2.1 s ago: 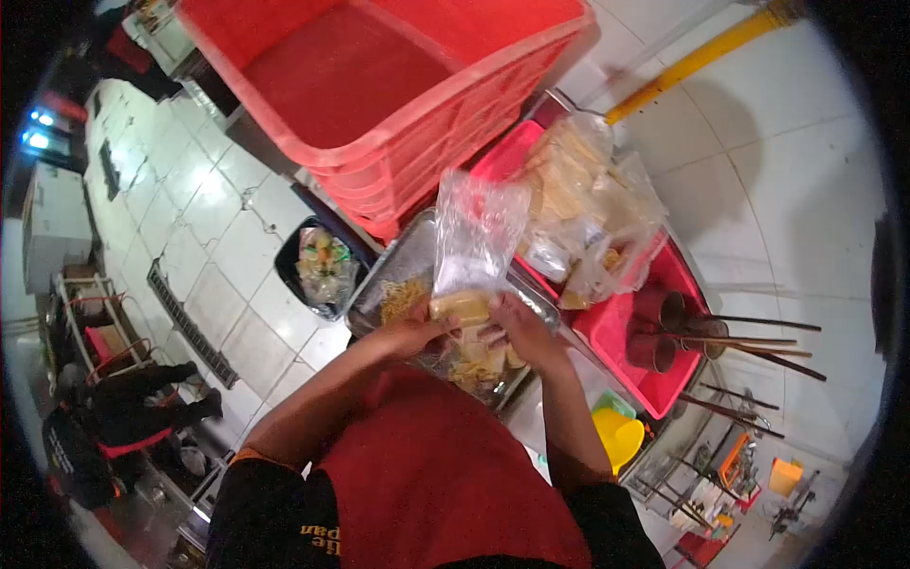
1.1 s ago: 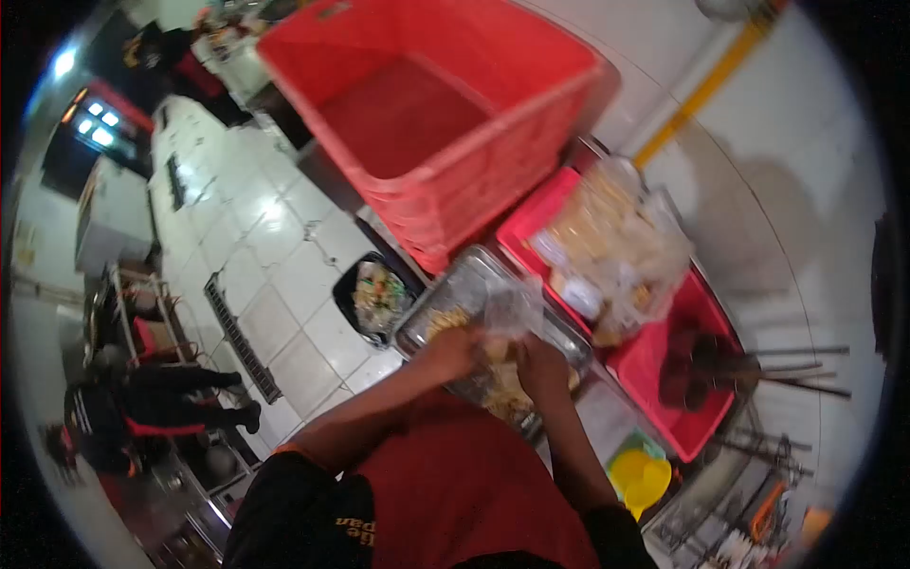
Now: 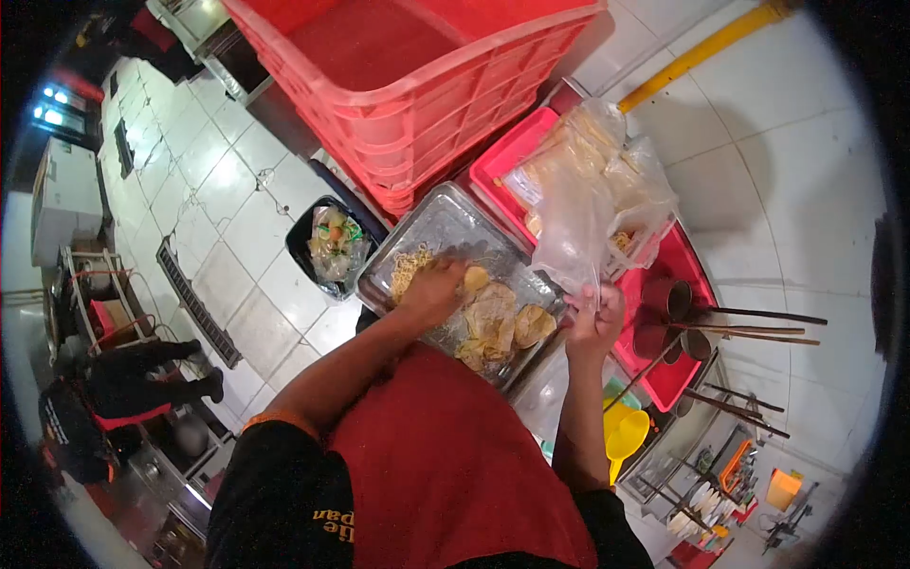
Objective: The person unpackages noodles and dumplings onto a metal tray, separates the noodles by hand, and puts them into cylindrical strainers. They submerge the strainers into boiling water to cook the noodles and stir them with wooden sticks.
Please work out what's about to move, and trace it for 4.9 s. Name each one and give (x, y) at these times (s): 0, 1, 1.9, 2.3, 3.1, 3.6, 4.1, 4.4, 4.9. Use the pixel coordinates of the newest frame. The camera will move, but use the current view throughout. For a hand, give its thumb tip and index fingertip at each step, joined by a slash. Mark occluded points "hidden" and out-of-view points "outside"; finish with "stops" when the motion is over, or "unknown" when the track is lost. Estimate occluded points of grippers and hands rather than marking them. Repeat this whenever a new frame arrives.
clear plastic noodle bag: (572, 235) (298, 235) (322, 242) stops
bundle of yellow noodles: (473, 279) (465, 267) (464, 227) (474, 269) (466, 255) (476, 246) (473, 257) (481, 249) (482, 263)
left hand: (461, 282)/(463, 253) (298, 236)/(289, 236) (468, 229)/(474, 212) (485, 257)/(480, 251) (469, 266)/(474, 235) (464, 251)/(469, 229) (460, 232)/(470, 221) (449, 211)/(471, 222) (456, 227)/(475, 244)
right hand: (587, 283)/(586, 286) (471, 280)/(477, 241) (512, 290)/(498, 286) (486, 278)/(506, 239) (482, 263)/(486, 241) (476, 255)/(484, 233) (476, 254)/(484, 229) (475, 250)/(484, 223) (478, 263)/(485, 236)

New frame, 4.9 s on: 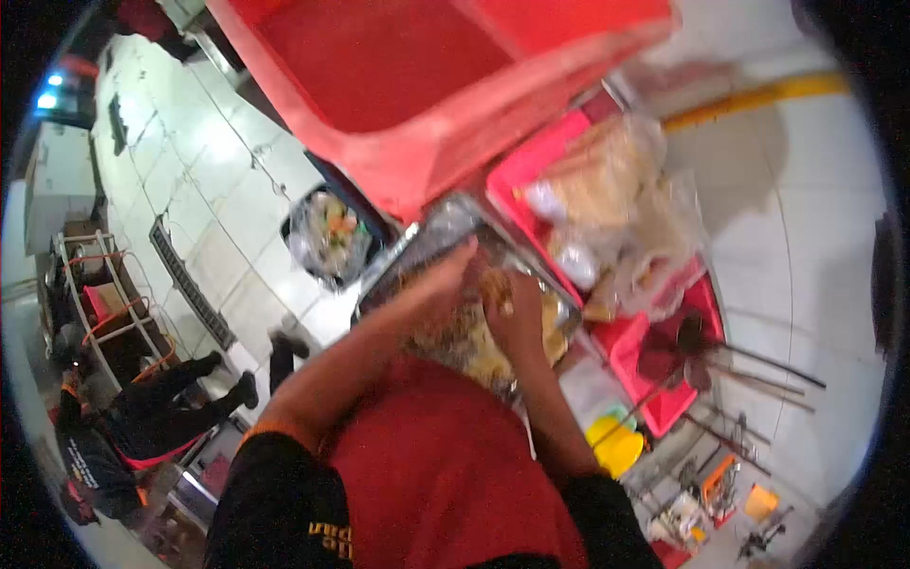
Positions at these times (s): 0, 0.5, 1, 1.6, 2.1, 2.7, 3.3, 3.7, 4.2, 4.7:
bundle of yellow noodles: (493, 284) (484, 271) (494, 273) (475, 278) (476, 270) (486, 274) (482, 289) (499, 286) (486, 272) (477, 270)
left hand: (468, 247)/(487, 263) (475, 247)/(493, 260) (484, 293)/(498, 266) (468, 274)/(474, 254) (473, 260)/(483, 236) (483, 261)/(485, 255) (473, 311)/(502, 266) (476, 284)/(495, 259) (471, 269)/(482, 231) (469, 282)/(485, 249)
right hand: (491, 293)/(501, 264) (491, 295)/(505, 271) (505, 289)/(516, 264) (490, 299)/(510, 270) (487, 300)/(515, 272) (494, 295)/(513, 266) (494, 312)/(513, 279) (504, 304)/(530, 270) (495, 297)/(521, 260) (485, 298)/(507, 258)

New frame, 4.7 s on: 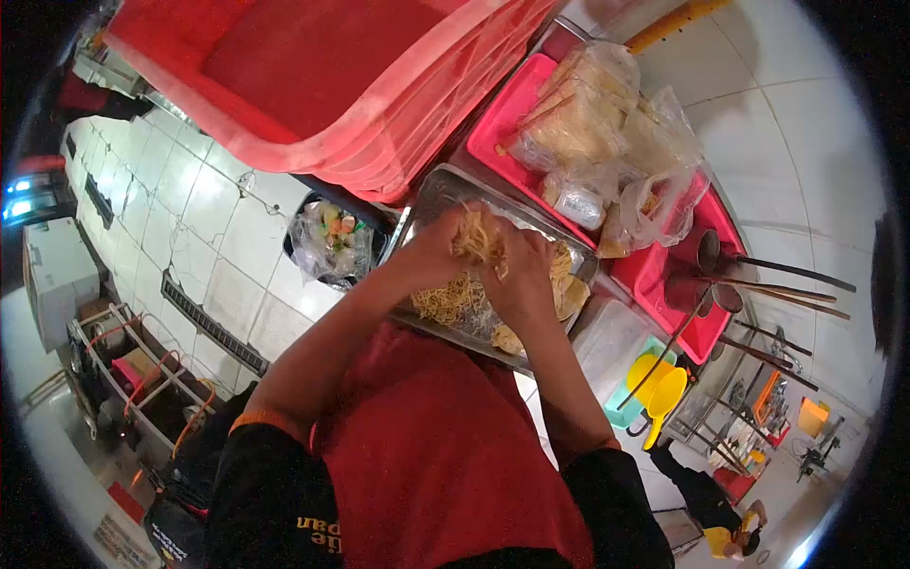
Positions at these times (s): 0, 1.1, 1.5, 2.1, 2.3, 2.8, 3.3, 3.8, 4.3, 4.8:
bundle of yellow noodles: (478, 236) (501, 250) (493, 245) (473, 238) (467, 236) (456, 229) (463, 223) (467, 226) (457, 224) (458, 222)
left hand: (472, 251)/(481, 214) (482, 252)/(494, 217) (478, 235)/(485, 219) (432, 187)/(449, 186) (430, 183)/(449, 190) (453, 218)/(470, 208) (443, 206)/(454, 198) (437, 210)/(447, 193) (432, 208)/(441, 181) (442, 192)/(460, 181)
right hand: (490, 262)/(502, 217) (497, 265)/(506, 227) (502, 255)/(506, 213) (462, 241)/(462, 202) (465, 244)/(470, 205) (458, 255)/(467, 213) (488, 242)/(494, 215) (480, 245)/(488, 209) (472, 247)/(480, 203) (464, 240)/(480, 200)

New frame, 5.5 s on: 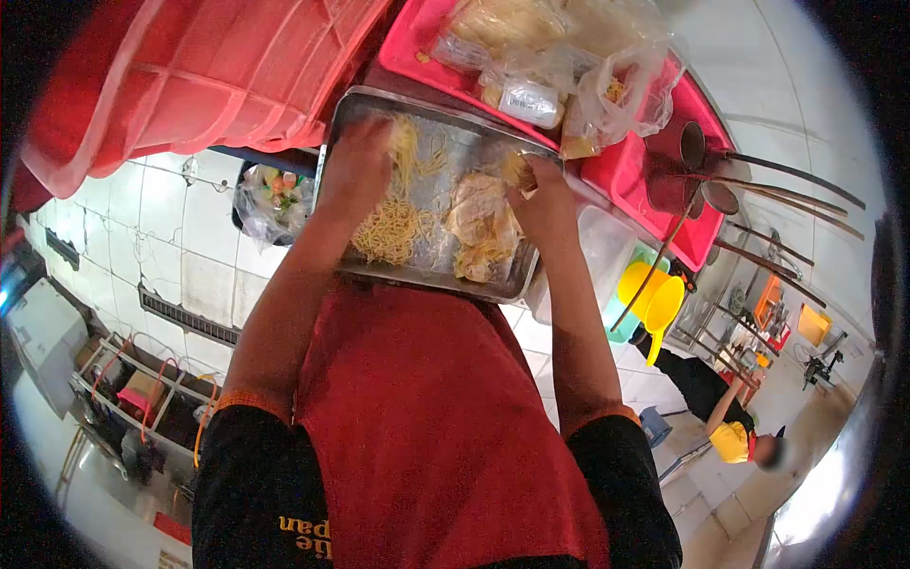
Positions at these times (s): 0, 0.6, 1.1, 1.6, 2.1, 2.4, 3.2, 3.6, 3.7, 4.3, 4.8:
bundle of yellow noodles: (400, 145) (380, 129) stops
bundle of yellow noodles: (516, 169) (473, 178) (501, 186) (505, 191) (492, 177) (490, 168) (512, 180) (503, 180) (498, 183) (502, 178) (532, 217)
left hand: (381, 153)/(392, 122) (477, 193)/(464, 158) (497, 196)/(490, 166) (481, 192)/(488, 170) (450, 139)/(480, 136) (447, 140)/(488, 142) (459, 129)/(495, 136) (460, 131)/(489, 137) (457, 133)/(484, 139) (490, 173)/(492, 153) (493, 179)/(492, 152)
right hand: (512, 184)/(525, 158) (489, 189)/(491, 166) (501, 202)/(507, 188) (512, 211)/(518, 174) (503, 203)/(508, 162) (490, 201)/(492, 162) (500, 202)/(508, 169) (503, 199)/(510, 174) (499, 199)/(506, 172) (515, 203)/(517, 167) (504, 218)/(509, 184)

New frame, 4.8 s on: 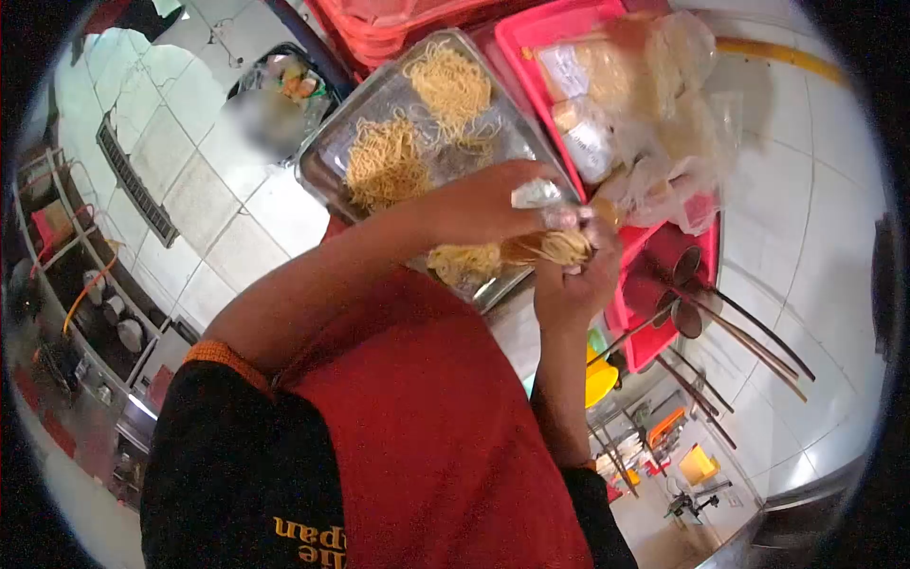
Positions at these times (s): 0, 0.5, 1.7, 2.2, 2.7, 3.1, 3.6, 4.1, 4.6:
bundle of yellow noodles: (563, 246) (541, 193) (536, 171) (524, 165) stops
yellow dumpling wrappers: (480, 227) (480, 227) (480, 227) (492, 224) (500, 233) (487, 201) (379, 159) (366, 147) (367, 152)
yellow dumpling wrappers: hidden hidden hidden (499, 226) (505, 215) (472, 174) (465, 176) (551, 182) (527, 187)
left hand: (549, 191)/(551, 168) (517, 197)/(529, 175) (511, 166)/(521, 139) (477, 219)/(474, 185) (486, 230)/(481, 238) (472, 212)/(486, 205) (366, 169)/(372, 121) (384, 179)/(408, 150) (515, 196)/(521, 173)
right hand: (537, 232)/(562, 205) (546, 217)/(569, 180) (552, 210)/(566, 184) (496, 250)/(509, 236) (514, 269)/(522, 250) (494, 261)/(506, 235) (477, 207)/(487, 183) (534, 204)/(556, 188) (552, 205)/(550, 191)

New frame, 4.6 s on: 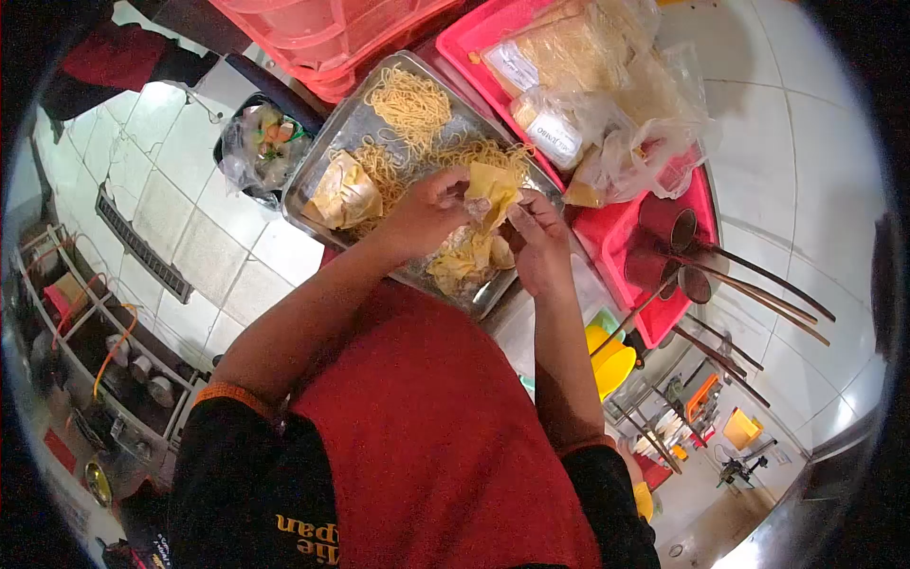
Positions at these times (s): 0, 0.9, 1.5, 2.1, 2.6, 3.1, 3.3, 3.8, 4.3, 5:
bundle of yellow noodles: (483, 161) (483, 161) (483, 161) (483, 161) (485, 174) (487, 179) (529, 204) (719, 268) (671, 232) (672, 236)
yellow dumpling wrappers: (492, 189) (508, 181) (491, 155) (494, 147) (482, 169) (487, 177) (533, 200) (749, 262) hidden hidden
yellow dumpling wrappers: (499, 250) (499, 250) (512, 241) (475, 195) (402, 113) stops
left hand: (481, 200)/(484, 177) (496, 188)/(500, 171) (469, 197)/(478, 161) (468, 175)/(469, 158) (441, 178)/(470, 142) (440, 213)/(464, 167) (442, 220)/(462, 176) (452, 252)/(480, 218) (383, 215)/(381, 167) (376, 220)/(367, 169)
right hand: (519, 201)/(515, 188) (520, 195)/(523, 184) (526, 245)/(535, 226) (508, 194)/(518, 181) (475, 194)/(497, 158) (482, 195)/(505, 174) (523, 206)/(530, 189) (742, 256)/(747, 248) (683, 223)/(684, 220) (696, 231)/(695, 227)

